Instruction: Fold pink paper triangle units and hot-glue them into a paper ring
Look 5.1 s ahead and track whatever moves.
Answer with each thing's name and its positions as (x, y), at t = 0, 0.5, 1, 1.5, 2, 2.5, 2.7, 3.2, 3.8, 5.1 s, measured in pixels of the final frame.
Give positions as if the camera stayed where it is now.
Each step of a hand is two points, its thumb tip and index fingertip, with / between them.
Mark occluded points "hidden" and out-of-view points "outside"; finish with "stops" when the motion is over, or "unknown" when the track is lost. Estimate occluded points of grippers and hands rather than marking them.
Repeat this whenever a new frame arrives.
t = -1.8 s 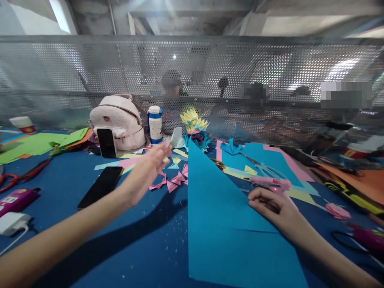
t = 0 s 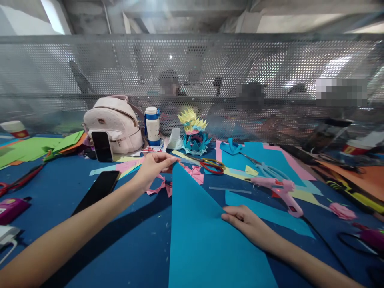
large pointed blue paper sheet: (205, 238) (207, 241) (206, 241) (210, 249) (210, 249) (204, 246) (205, 246) (203, 245) (207, 250) (201, 236)
left hand: (180, 159)/(179, 162) (175, 156)/(170, 159) (172, 150)/(173, 154) (219, 215)/(215, 214) (199, 197)/(196, 199) (175, 173)/(166, 177) (169, 163)/(157, 170) (158, 147)/(149, 156) (184, 178)/(190, 182) (151, 147)/(160, 148)
right hand: (219, 213)/(234, 226) (221, 208)/(238, 220) (222, 211)/(237, 223) (222, 216)/(239, 227) (223, 217)/(240, 228) (223, 217)/(240, 227) (223, 216)/(240, 226) (224, 217)/(240, 227) (222, 218)/(214, 221) (233, 218)/(254, 228)

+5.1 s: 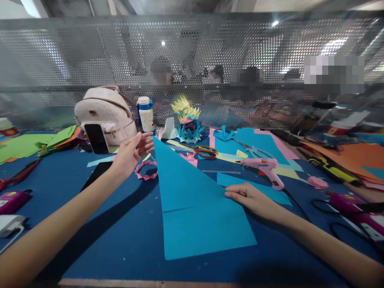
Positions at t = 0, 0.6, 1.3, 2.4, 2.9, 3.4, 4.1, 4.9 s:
large pointed blue paper sheet: (193, 208) (188, 199) (185, 222) (180, 231) (173, 227) (202, 202) (198, 215) (182, 199)
left hand: (144, 134)/(153, 135) (171, 195)/(170, 196) (162, 195)/(166, 198) (176, 190)/(186, 194) (201, 184)/(194, 190) (194, 176)/(193, 180) (176, 210)/(207, 195) (170, 177)/(170, 181)
right hand: (222, 192)/(240, 200) (214, 194)/(215, 195) (224, 199)/(215, 201) (215, 191)/(215, 194) (200, 183)/(201, 182) (221, 160)/(226, 164) (215, 167)/(212, 168) (211, 188)/(211, 193)

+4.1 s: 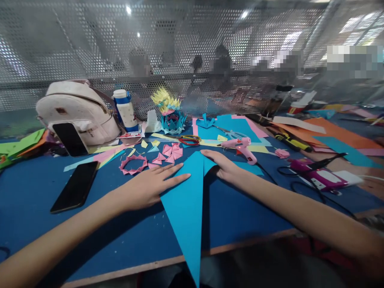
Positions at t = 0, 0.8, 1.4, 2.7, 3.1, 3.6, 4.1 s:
large pointed blue paper sheet: (186, 196) (170, 185) (175, 194) (170, 186) (173, 193) (172, 192) (170, 205)
left hand: (164, 195)/(190, 176) (155, 166)/(156, 170) (155, 185)/(157, 191) (152, 183)/(142, 192) (151, 185)/(149, 185) (152, 184)/(149, 187) (149, 185)/(155, 189)
right hand: (198, 151)/(196, 152) (195, 170)/(196, 175) (199, 175)/(200, 180) (201, 176)/(203, 179) (201, 176)/(202, 180) (200, 175)/(201, 179) (206, 177)/(206, 185)

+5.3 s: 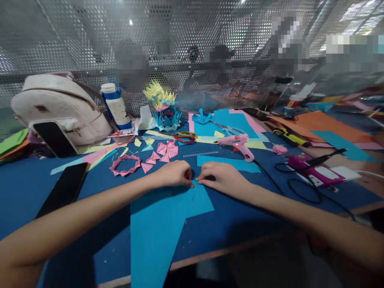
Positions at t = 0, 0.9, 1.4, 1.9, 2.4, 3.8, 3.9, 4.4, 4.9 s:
large pointed blue paper sheet: (162, 220) (155, 210) (154, 203) (162, 198) (163, 196) (174, 171) (167, 159) (172, 182) (171, 192)
left hand: (193, 188)/(189, 183) (188, 167)/(184, 170) (183, 159)/(179, 162) (172, 167)/(168, 172) (139, 177)/(136, 184) (144, 178)/(151, 167) (146, 181)/(153, 169) (151, 191)/(156, 186) (147, 192)/(150, 193)
right hand: (199, 181)/(199, 183) (186, 164)/(190, 167) (180, 157)/(185, 161) (187, 154)/(192, 157) (192, 149)/(198, 152) (191, 156)/(184, 159) (188, 156)/(186, 160) (186, 168)/(188, 172) (196, 184)/(200, 185)

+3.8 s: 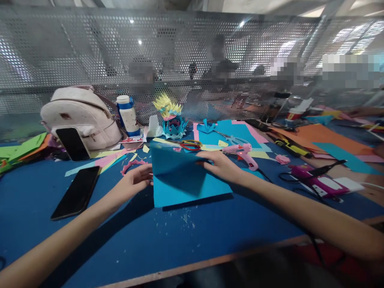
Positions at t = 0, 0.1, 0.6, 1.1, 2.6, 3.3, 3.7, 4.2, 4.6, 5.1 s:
large pointed blue paper sheet: (183, 176) (177, 164) (182, 186) (179, 197) (182, 217) (182, 209) (181, 214) (177, 218) (168, 219) (166, 216)
left hand: (157, 181)/(162, 171) (159, 183)/(164, 173) (163, 193)/(166, 190) (156, 196)/(159, 197) (184, 181)/(182, 185) (157, 181)/(151, 189) (162, 177)/(164, 179) (180, 184)/(165, 192) (172, 187)/(155, 193) (167, 188)/(148, 193)
right hand: (199, 162)/(192, 165) (196, 162)/(194, 166) (194, 173)/(196, 177) (203, 190)/(207, 190) (193, 171)/(196, 173) (206, 166)/(208, 169) (203, 170)/(206, 174) (190, 176)/(192, 178) (196, 174)/(199, 177) (210, 156)/(212, 161)

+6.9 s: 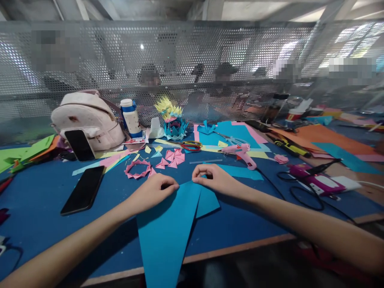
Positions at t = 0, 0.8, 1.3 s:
large pointed blue paper sheet: (170, 220) (183, 208) (178, 204)
left hand: (180, 185)/(177, 195) (162, 187)/(150, 196) (152, 175)/(144, 184)
right hand: (191, 179)/(194, 182) (204, 171)/(207, 174) (209, 168)/(219, 171)

